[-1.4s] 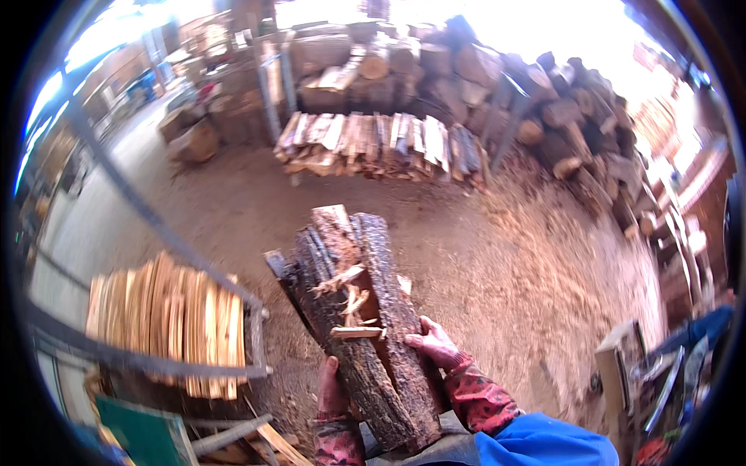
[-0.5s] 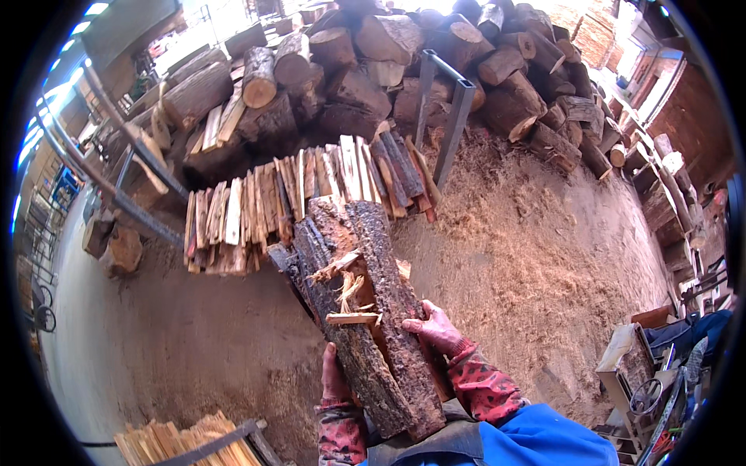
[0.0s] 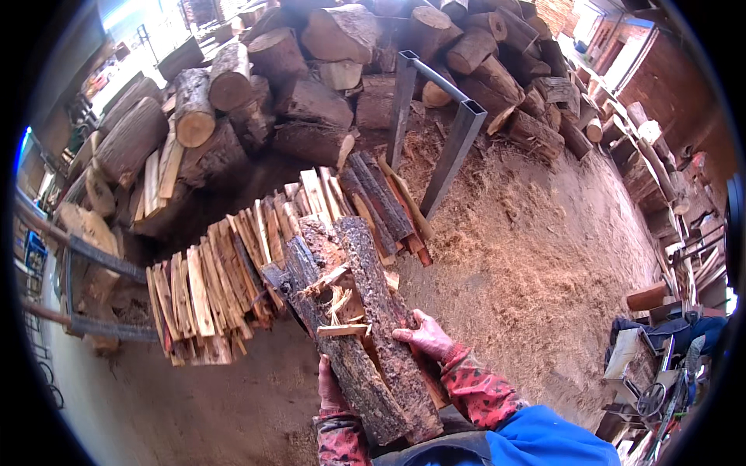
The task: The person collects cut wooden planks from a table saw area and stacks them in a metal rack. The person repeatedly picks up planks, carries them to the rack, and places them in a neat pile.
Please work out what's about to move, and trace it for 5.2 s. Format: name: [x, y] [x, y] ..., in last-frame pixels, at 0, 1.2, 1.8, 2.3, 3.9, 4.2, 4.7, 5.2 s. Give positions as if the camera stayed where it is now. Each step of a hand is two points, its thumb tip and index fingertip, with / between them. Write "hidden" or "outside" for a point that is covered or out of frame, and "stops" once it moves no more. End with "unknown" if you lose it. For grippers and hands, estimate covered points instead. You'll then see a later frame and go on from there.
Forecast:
bundle of bark-covered wood slabs: [353, 324] [384, 159] [382, 162] [387, 174] hidden hidden hidden hidden
left hand: [321, 354]/[343, 341] [393, 184]/[373, 187] [384, 233]/[366, 235] [417, 293]/[404, 301] outside outside outside outside
right hand: [392, 333]/[399, 317] [396, 189]/[406, 182] [393, 195]/[403, 183] [417, 249]/[421, 249] outside outside outside unknown

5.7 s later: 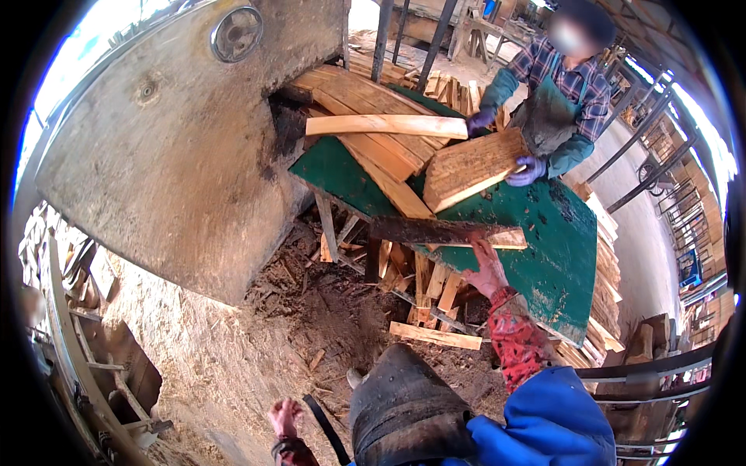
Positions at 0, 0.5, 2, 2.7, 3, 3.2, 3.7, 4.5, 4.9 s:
dark bark slab with pale ends: [449, 234] [442, 239] [320, 188] [337, 204] [340, 209] [366, 253] [355, 262] [365, 254] [375, 244]
rough brown bark slab: hidden [363, 139] [363, 139] [365, 135] [367, 151] [337, 188] [325, 193] [333, 188] [333, 184]
pale plank with reddish bark back: [388, 184] [388, 184] [388, 184] [388, 184] [388, 184] [388, 184] [372, 163] [388, 177] [356, 179]
left hand: [290, 398]/[293, 401] [329, 312]/[334, 316] [346, 178]/[348, 179] [342, 184]/[345, 186] [340, 180]/[344, 188] [334, 182]/[339, 191] [337, 189]/[334, 191] [341, 179]/[340, 186] [346, 175]/[345, 182]
right hand: [467, 273]/[475, 244] [466, 237]/[464, 209] [341, 192]/[354, 173] [395, 152]/[399, 154] [403, 164]/[406, 170] [390, 202]/[390, 207] [396, 196]/[401, 176] [411, 185]/[412, 190] [395, 179]/[397, 186]

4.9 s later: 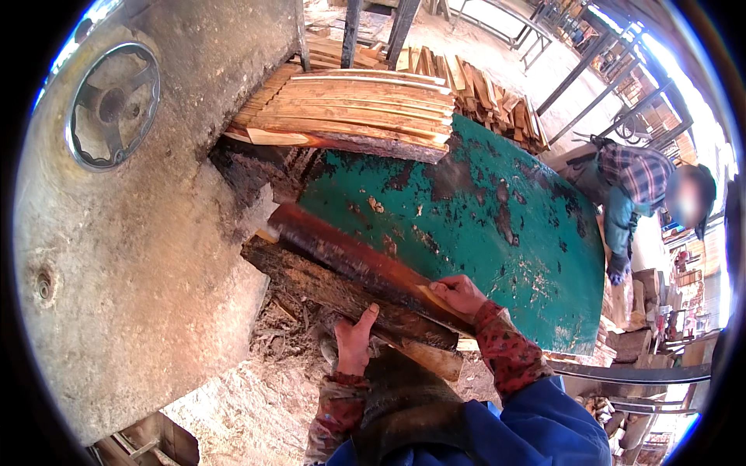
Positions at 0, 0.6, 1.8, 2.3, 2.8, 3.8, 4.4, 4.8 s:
dark bark slab with pale ends: [414, 352] [423, 333] [415, 338] [418, 341] [416, 344] [410, 349] [418, 339] [432, 336]
rough brown bark slab: [347, 298] [353, 282] [340, 282] [324, 286] [309, 281] [305, 284] [313, 276] [319, 267]
pale plank with reddish bark back: [367, 266] [383, 245] [355, 247] [373, 263] [394, 280] hidden hidden hidden
red-black slab with pale patch: [346, 143] [346, 143] [382, 184] [327, 241] [305, 256] [321, 271] [365, 258] [376, 236]
thin tan wood slab: hidden [266, 120] [266, 120] [266, 120] [266, 120] [280, 190] [372, 220] [392, 199]
left hand: [373, 306]/[368, 302] [372, 291]/[364, 291] [372, 293]/[365, 287] [366, 302]/[364, 298] [368, 294]/[366, 292] [369, 299]/[360, 295] [372, 292]/[366, 289] [382, 287]/[372, 283]
right hand: [433, 287]/[432, 287] [457, 174]/[472, 165] [424, 218]/[431, 208] [415, 297]/[416, 269] [389, 317]/[395, 281] [346, 224]/[346, 211] [461, 291]/[454, 272] [393, 260]/[393, 234]

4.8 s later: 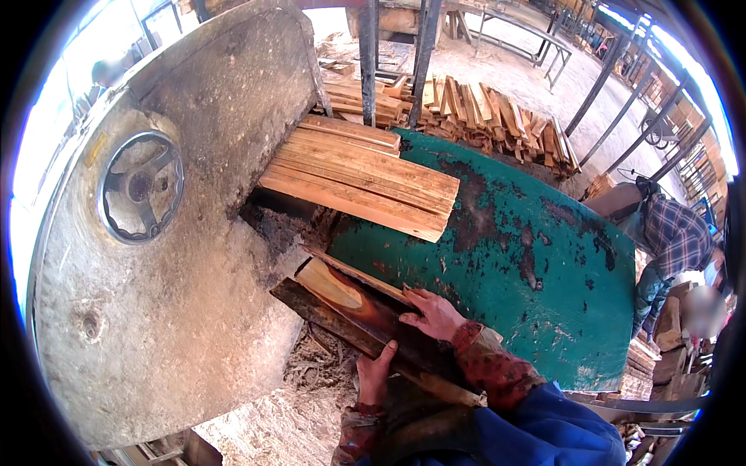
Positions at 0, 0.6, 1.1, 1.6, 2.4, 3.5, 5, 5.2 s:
dark bark slab with pale ends: [437, 386] [440, 385] [430, 390] [407, 395] [388, 381] [390, 383] [406, 364] [411, 361]
rough brown bark slab: [338, 324] [345, 330] [333, 329] [306, 331] [298, 319] [299, 317] [333, 324] [334, 323]
red-black slab with pale patch: [375, 315] [377, 316] [367, 317] [340, 322] [330, 314] [338, 314] [356, 308] [362, 310]
thin tan wood slab: [385, 290] [392, 290] [370, 298] [324, 298] [291, 273] [301, 285] [357, 284] [340, 271]
thin tan wood slab: hidden hidden hidden hidden [264, 214] [289, 217] [372, 272] [378, 274]
left hand: [393, 343]/[387, 337] [393, 337]/[384, 332] [389, 344]/[384, 336] [362, 350]/[359, 341] [347, 331]/[341, 325] [350, 334]/[347, 330] [342, 321]/[343, 322] [345, 316]/[348, 316]
right hand: [404, 319]/[407, 294] [401, 328]/[401, 298] [396, 329]/[396, 300] [374, 325]/[367, 306] [322, 282]/[316, 259] [341, 242]/[342, 234] [436, 339]/[444, 326] [492, 332]/[497, 317]

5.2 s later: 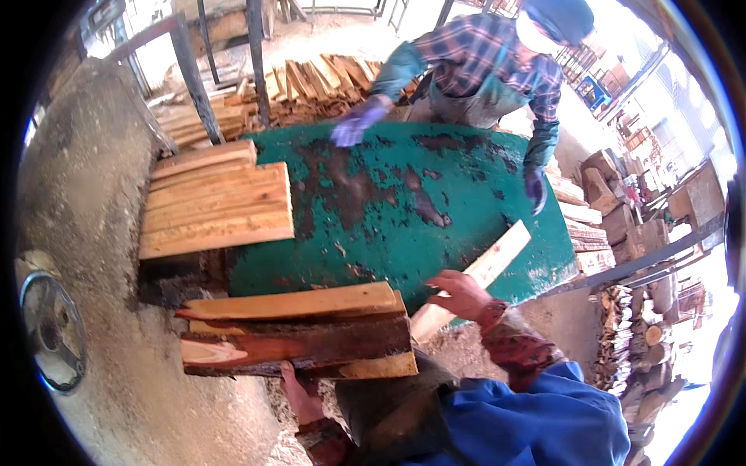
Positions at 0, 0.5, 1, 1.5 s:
dark bark slab with pale ends: [371, 368] [377, 377] [378, 388] [375, 386]
red-black slab with pale patch: [296, 345] [293, 350] [287, 364] [285, 358]
thin tan wood slab: [291, 303] [285, 309] [280, 326] [275, 326]
narrow pale plank: [473, 280] [483, 286] [505, 291] [408, 339]
left hand: [284, 362]/[289, 356] [285, 370]/[299, 360] [279, 378]/[296, 366] [288, 378]/[291, 374]
right hand: [434, 303]/[431, 286] [486, 300]/[482, 273] [514, 297]/[517, 290] [409, 328]/[399, 312]

